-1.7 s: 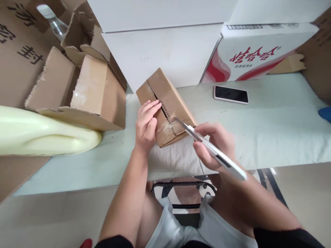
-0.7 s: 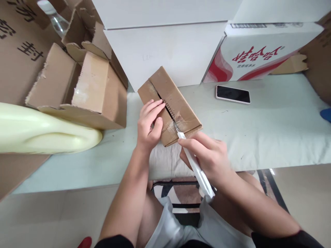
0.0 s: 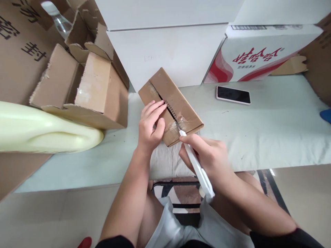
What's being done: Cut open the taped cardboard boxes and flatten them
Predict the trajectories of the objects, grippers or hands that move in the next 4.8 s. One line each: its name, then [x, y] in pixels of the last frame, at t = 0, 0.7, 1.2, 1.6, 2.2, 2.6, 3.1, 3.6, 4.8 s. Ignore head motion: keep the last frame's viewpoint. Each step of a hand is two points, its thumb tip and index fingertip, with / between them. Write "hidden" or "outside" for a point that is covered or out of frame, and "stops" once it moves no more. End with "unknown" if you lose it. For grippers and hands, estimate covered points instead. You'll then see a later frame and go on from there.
small brown cardboard box: [170, 107] [171, 107] [171, 107] [171, 107] [172, 107] [175, 109] stops
white utility knife: [195, 163] [203, 157] [206, 154] [209, 159] [201, 157] [209, 165] [210, 166] [210, 163] [235, 180]
left hand: [161, 118]/[167, 106] [163, 117]/[168, 107] [164, 117]/[168, 107] [161, 118]/[167, 107] [163, 118]/[168, 108] [166, 119]/[170, 108] [168, 120]/[173, 110] [166, 120]/[173, 110] [162, 119]/[169, 111]
right hand: [189, 146]/[183, 149] [185, 140]/[183, 137] [189, 137]/[185, 132] [192, 139]/[186, 135] [190, 137]/[184, 134] [196, 144]/[189, 137] [196, 143]/[189, 137] [196, 143]/[189, 135] [203, 154]/[195, 146]

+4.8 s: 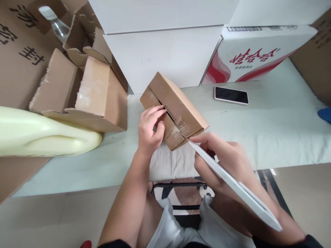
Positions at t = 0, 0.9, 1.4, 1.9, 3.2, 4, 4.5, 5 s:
small brown cardboard box: [174, 111] [174, 105] [172, 104] [174, 107] [179, 103] [179, 102] [184, 103] [181, 101]
white utility knife: [232, 182] [255, 157] [219, 123] [209, 129] [210, 130] [209, 131] stops
left hand: [160, 121]/[166, 113] [159, 119]/[160, 107] [157, 115]/[151, 102] [151, 116]/[151, 102] [161, 122]/[155, 102] [159, 118]/[157, 106] [164, 124]/[165, 106] [156, 120]/[159, 100]
right hand: [201, 156]/[192, 147] [219, 135]/[214, 138] [209, 120]/[212, 115] [199, 131]/[200, 128] [200, 130]/[206, 125] [199, 130]/[205, 125] [200, 133]/[207, 129] [199, 134]/[205, 130]

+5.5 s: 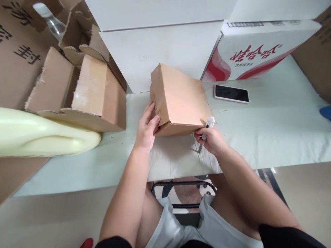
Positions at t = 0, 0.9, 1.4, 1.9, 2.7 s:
small brown cardboard box: [179, 100] [180, 110] [178, 111] [176, 110] [176, 102]
white utility knife: [206, 132] [201, 136] [204, 134] [204, 132] [219, 124]
right hand: [196, 133]/[202, 131] [192, 141]/[198, 145] [195, 139]/[203, 141] [196, 137]/[203, 140] [205, 120]/[209, 123]

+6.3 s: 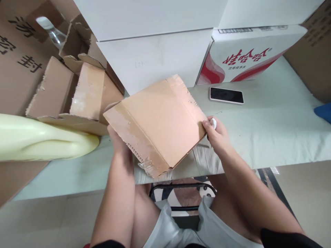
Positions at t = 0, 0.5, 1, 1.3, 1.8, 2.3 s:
small brown cardboard box: [157, 125] [151, 118] [153, 119] [154, 121] [155, 123] [156, 124]

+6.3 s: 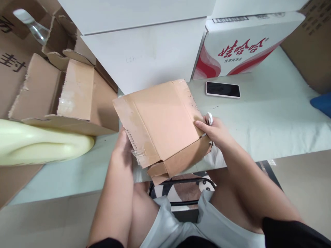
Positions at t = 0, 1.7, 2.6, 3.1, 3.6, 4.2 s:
small brown cardboard box: [163, 129] [159, 106] [158, 110] [158, 113] [154, 110] [147, 106]
white utility knife: [209, 122] [215, 123] [197, 134] [196, 132] [197, 133] [186, 146]
right hand: [191, 123]/[198, 126] [202, 120]/[208, 111] [193, 130]/[193, 117] [188, 130]/[194, 115] [188, 137]/[193, 115] [178, 143]/[175, 135]

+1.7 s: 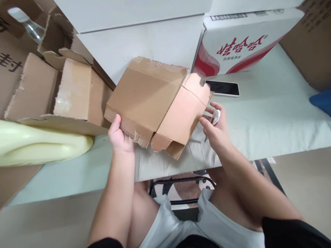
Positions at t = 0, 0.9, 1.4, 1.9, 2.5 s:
small brown cardboard box: [158, 105] [156, 109] [156, 112] [152, 109] [146, 105]
white utility knife: [214, 121] [196, 133] [195, 131] [196, 132] [185, 145]
right hand: [201, 119]/[206, 109] [191, 129]/[191, 116] [187, 129]/[193, 114] [187, 136]/[191, 114] [177, 142]/[174, 135]

